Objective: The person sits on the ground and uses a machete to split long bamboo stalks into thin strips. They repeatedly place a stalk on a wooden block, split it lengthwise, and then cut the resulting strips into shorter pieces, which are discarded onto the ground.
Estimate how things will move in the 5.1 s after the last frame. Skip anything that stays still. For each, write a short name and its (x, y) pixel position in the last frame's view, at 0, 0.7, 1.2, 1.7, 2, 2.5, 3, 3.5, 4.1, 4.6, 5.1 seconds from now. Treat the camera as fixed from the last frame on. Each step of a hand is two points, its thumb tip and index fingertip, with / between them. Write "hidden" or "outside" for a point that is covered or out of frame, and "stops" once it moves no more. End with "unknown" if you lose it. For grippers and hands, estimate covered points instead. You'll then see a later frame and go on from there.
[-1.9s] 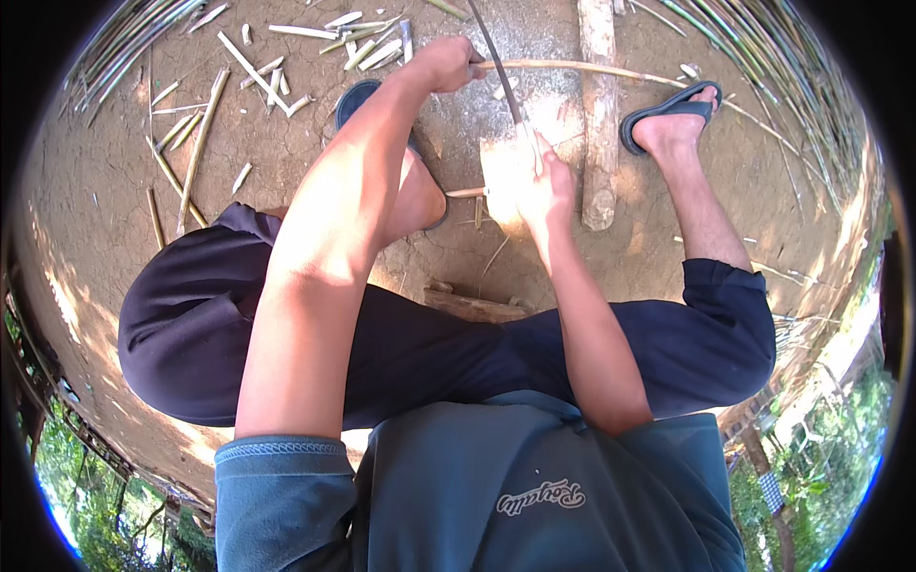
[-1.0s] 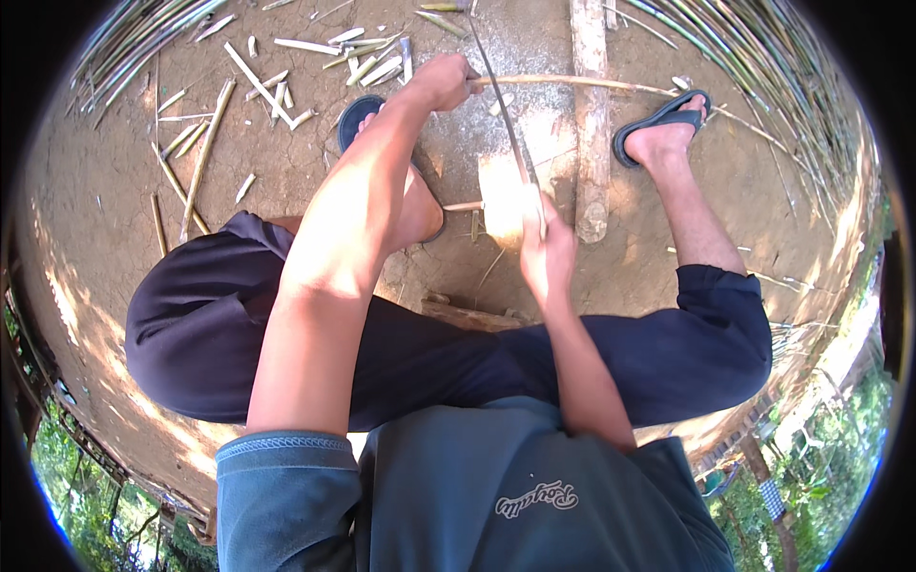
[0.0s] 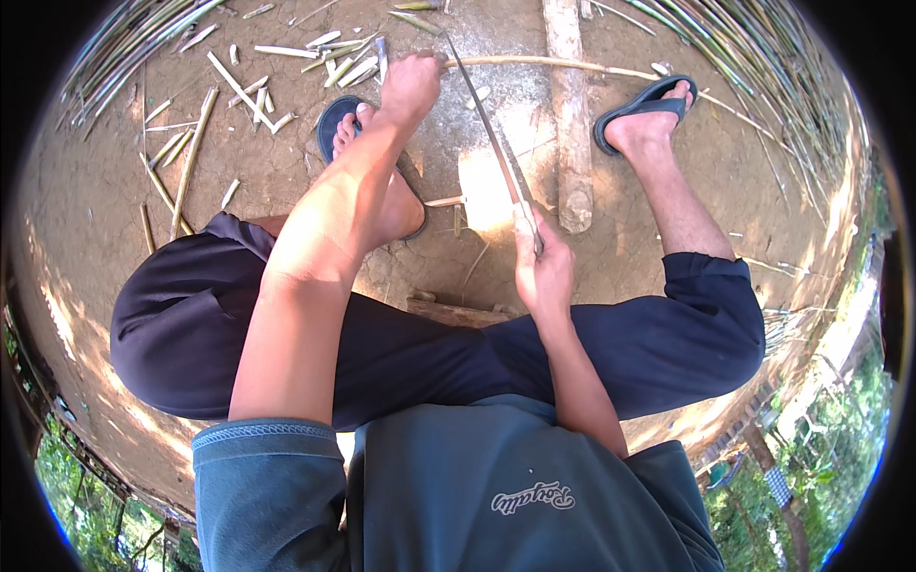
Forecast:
hand saw with wooden handle: (505, 164) (479, 130) (502, 150) (476, 123) (484, 121) (506, 158) (498, 211) (486, 188) stops
long yellow-tan bamboo stalk: (608, 69) (596, 72) (619, 87) (594, 69) (600, 69) (611, 72) (642, 71) (754, 117) (783, 103) (733, 46) (732, 46)
left hand: (435, 68)/(441, 65) (433, 83)/(436, 75) (456, 92)/(464, 82) (428, 90)/(440, 74) (440, 88)/(449, 76) (436, 73)/(444, 67) (441, 41)/(429, 37) (556, 13)/outside outside outside outside
right hand: (524, 227)/(530, 211) (488, 174)/(498, 156) (511, 202)/(519, 189) (485, 164)/(489, 158) (492, 157)/(496, 149) (524, 222)/(529, 201) (516, 271)/(521, 267) (662, 104)/(720, 81) outside/(658, 2) outside outside

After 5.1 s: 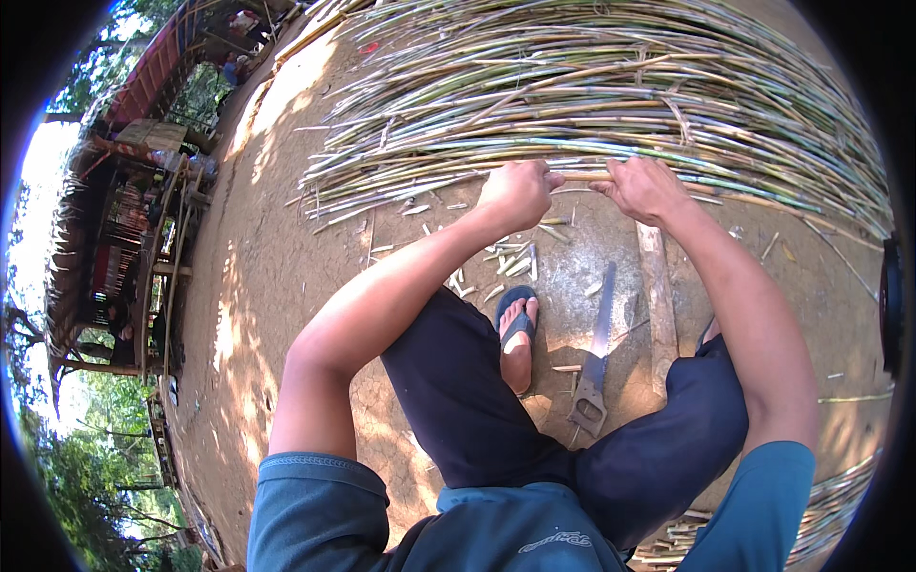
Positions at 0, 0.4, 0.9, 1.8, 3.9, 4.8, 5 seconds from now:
long yellow-tan bamboo stalk: (704, 189) (699, 184) (779, 208) (844, 450) hidden hidden hidden
long pale green bamboo stalk: hidden hidden hidden hidden hidden (676, 204) (697, 171)
left hand: (560, 177)/(541, 184) (561, 174)/(534, 177) (585, 226)/(537, 213) (468, 234)/(476, 195) (531, 207)/(533, 202) (569, 192)/(561, 186) (597, 173)/(588, 166)
right hand: (593, 185)/(620, 179) (587, 186)/(615, 183) (645, 184)/(670, 183) (730, 536)/(734, 534) (687, 456)/(703, 459) (674, 476)/(684, 482) (696, 451)/(704, 456)

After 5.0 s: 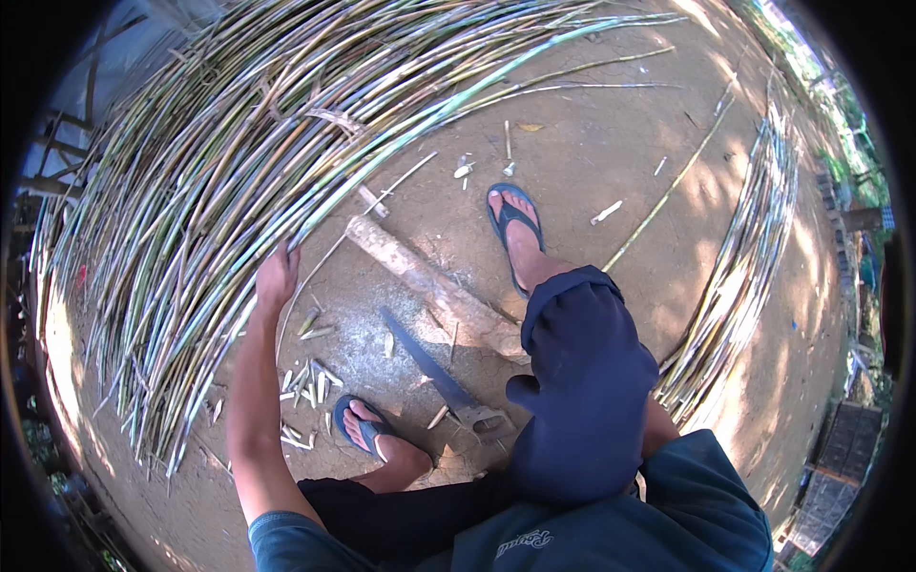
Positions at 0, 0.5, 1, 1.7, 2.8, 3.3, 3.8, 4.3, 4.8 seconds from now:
long pale green bamboo stalk: (386, 150) (394, 256) (407, 221) (372, 261) (498, 303) (476, 246) (497, 203) (506, 201) (495, 214)
left hand: (300, 248)/(290, 248) (471, 214)/(467, 198) (281, 398)/(272, 394) (297, 389)/(285, 382) (313, 334)/(294, 325) (369, 360)/(389, 385) (385, 353)/(374, 352) (397, 340)/(387, 337) (388, 349)/(377, 345)
right hand: (602, 346)/(613, 339) (652, 95)/(614, 106) (696, 67)/(682, 61) (468, 130)/(461, 132) (524, 212)/(523, 216) (521, 160)/(518, 162) (479, 319)/(491, 285) (477, 411)/(478, 388) (485, 424)/(483, 413)

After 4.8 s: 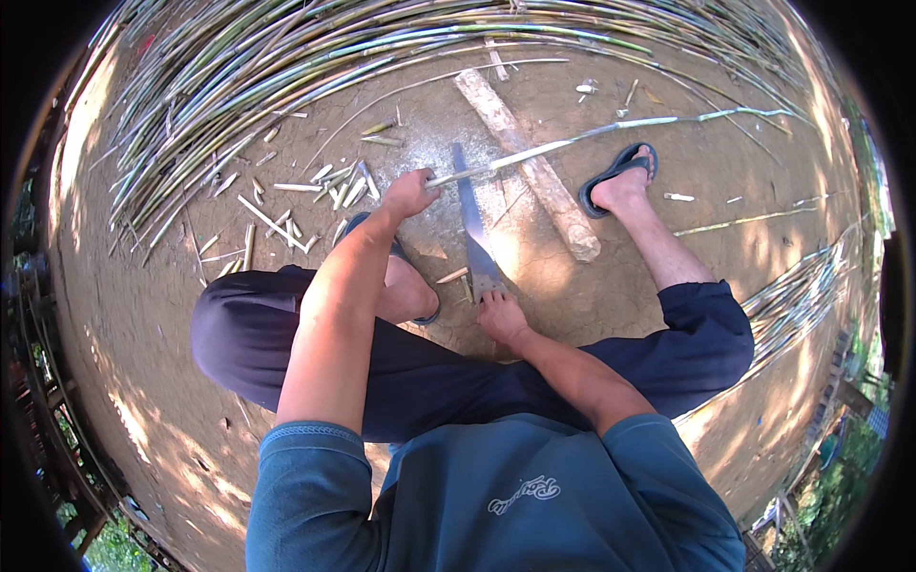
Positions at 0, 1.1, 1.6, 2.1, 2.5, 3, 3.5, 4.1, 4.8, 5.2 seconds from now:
hand saw with wooden handle: (477, 246) (497, 239) (483, 237) (470, 229) (481, 232) (482, 233) (480, 229) (469, 213) (491, 250) (464, 196)
long pale green bamboo stalk: (601, 130) (641, 124) (620, 127) stops
right hand: (486, 315)/(488, 304) (520, 296)/(522, 305) (501, 281)/(497, 293) (489, 292)/(493, 295) (509, 293)/(513, 302) (505, 292)/(515, 306) (503, 287)/(513, 298) (493, 272)/(502, 283) (514, 306)/(526, 320) (484, 250)/(494, 264)

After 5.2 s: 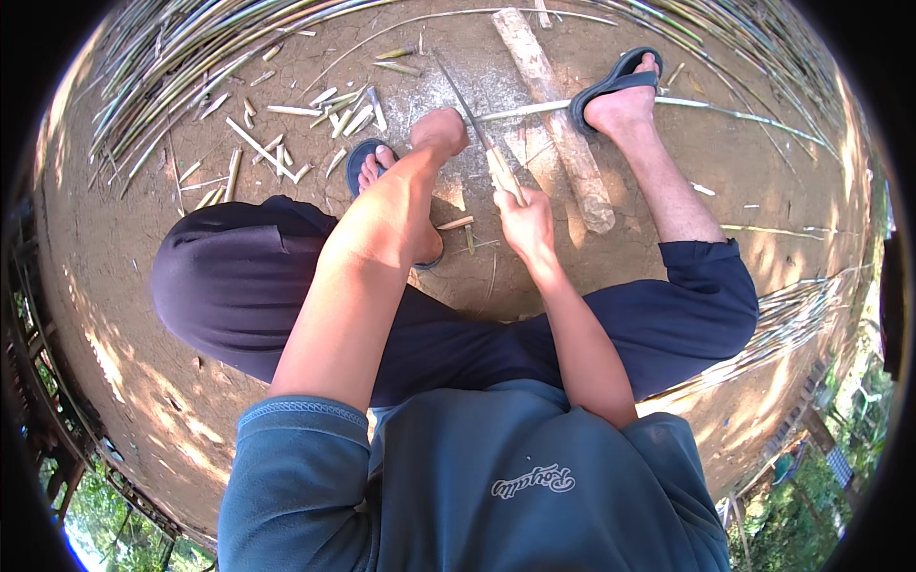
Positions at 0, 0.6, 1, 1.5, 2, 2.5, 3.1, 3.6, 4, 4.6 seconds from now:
hand saw with wooden handle: (484, 140) (493, 176) (487, 168) (497, 189) (485, 151) (492, 152) (492, 159) (483, 157) (493, 156) (508, 213)
right hand: (498, 202)/(506, 219) (506, 235)/(512, 245) (501, 237)/(501, 246) (524, 246)/(526, 283) (512, 214)/(516, 245) (520, 207)/(524, 243) (519, 215)/(528, 247) (517, 207)/(520, 239) (501, 183)/(504, 222) (529, 269)/(532, 303)

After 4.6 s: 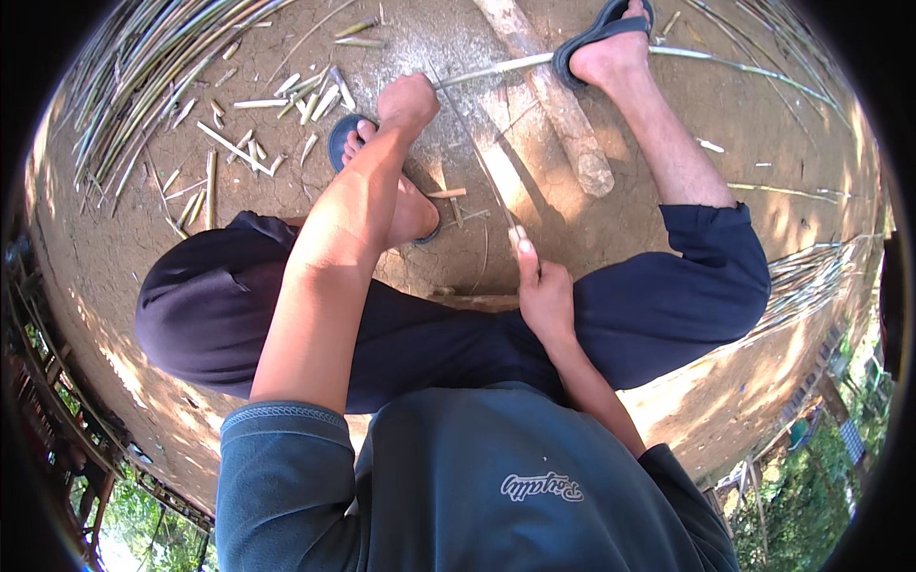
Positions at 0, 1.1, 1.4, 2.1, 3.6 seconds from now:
hand saw with wooden handle: (492, 186) (487, 162) (472, 144) (492, 168) (530, 240)
right hand: (519, 246)/(526, 281) (518, 222)/(526, 256) (505, 202)/(508, 226) (525, 236)/(533, 271) (563, 300)/(550, 296)

